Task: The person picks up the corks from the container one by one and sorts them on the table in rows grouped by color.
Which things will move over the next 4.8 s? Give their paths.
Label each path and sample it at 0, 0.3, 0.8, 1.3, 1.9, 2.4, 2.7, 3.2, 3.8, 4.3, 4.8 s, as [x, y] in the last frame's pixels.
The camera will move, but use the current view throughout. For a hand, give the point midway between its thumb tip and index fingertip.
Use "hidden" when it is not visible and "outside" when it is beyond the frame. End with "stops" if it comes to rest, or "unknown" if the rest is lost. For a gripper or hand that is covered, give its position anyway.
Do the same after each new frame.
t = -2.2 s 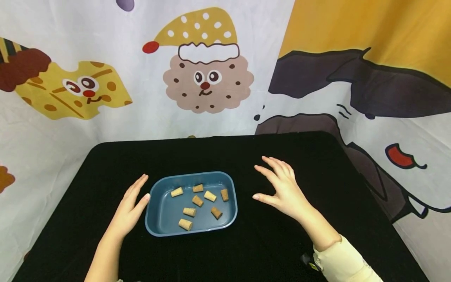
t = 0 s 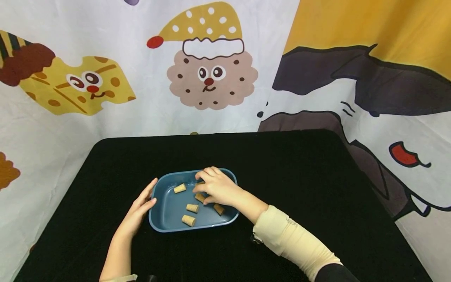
brown cork: [200, 197] [200, 198] [200, 197] [199, 194] [210, 188] [232, 178] [244, 172] [249, 176] [250, 179] stops
right hand: [198, 199] [199, 200] [199, 200] [199, 196] [210, 189] [233, 179] [245, 173] [250, 177] [252, 180] [252, 177] [246, 175]

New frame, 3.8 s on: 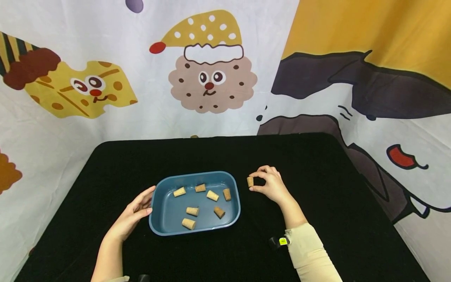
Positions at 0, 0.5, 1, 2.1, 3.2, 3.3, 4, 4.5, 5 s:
brown cork: [227, 194] [227, 194] [227, 194] [227, 194] [225, 194] [225, 194] [231, 184] [248, 178] [260, 176]
right hand: [252, 183] [252, 180] [245, 177] [223, 196] [225, 192] [225, 193] [232, 186] [250, 179] [262, 178]

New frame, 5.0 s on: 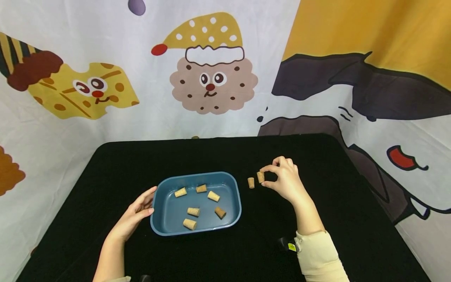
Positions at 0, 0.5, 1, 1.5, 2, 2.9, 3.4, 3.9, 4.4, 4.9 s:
right hand: [263, 178] [264, 181] [263, 183] [264, 182] [258, 178] [229, 196] [221, 205] [217, 208] [217, 212] [215, 216]

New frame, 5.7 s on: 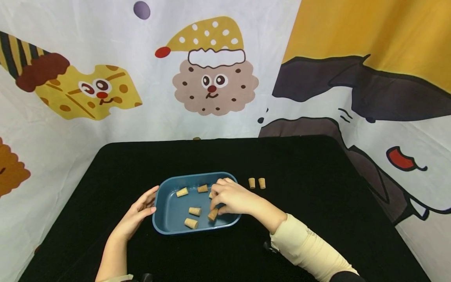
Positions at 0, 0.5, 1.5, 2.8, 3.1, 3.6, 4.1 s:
brown cork: [214, 214] [215, 204] [245, 187] [274, 182] stops
right hand: [215, 214] [219, 205] [249, 191] [277, 186] stops

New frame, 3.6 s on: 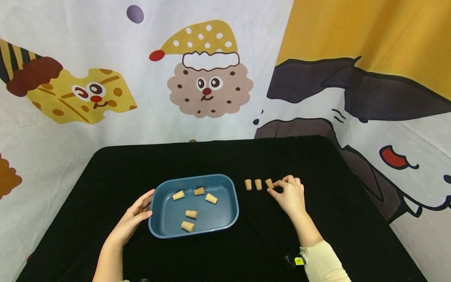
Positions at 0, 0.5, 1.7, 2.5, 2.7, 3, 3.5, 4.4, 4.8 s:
right hand: [272, 189] [272, 190] [259, 183] [214, 192] [205, 194] [198, 194] [197, 194] [199, 191] [201, 190]

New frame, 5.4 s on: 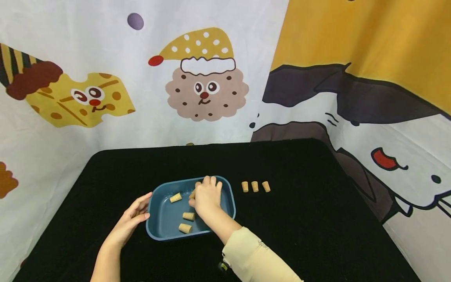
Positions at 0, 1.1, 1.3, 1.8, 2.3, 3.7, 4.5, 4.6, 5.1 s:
brown cork: [193, 194] [212, 187] [224, 184] [252, 185] [269, 183] [276, 185] [276, 185] [276, 185] hidden
right hand: [194, 197] [215, 189] [228, 186] [256, 187] [273, 185] [280, 186] [279, 183] [278, 182] [259, 183]

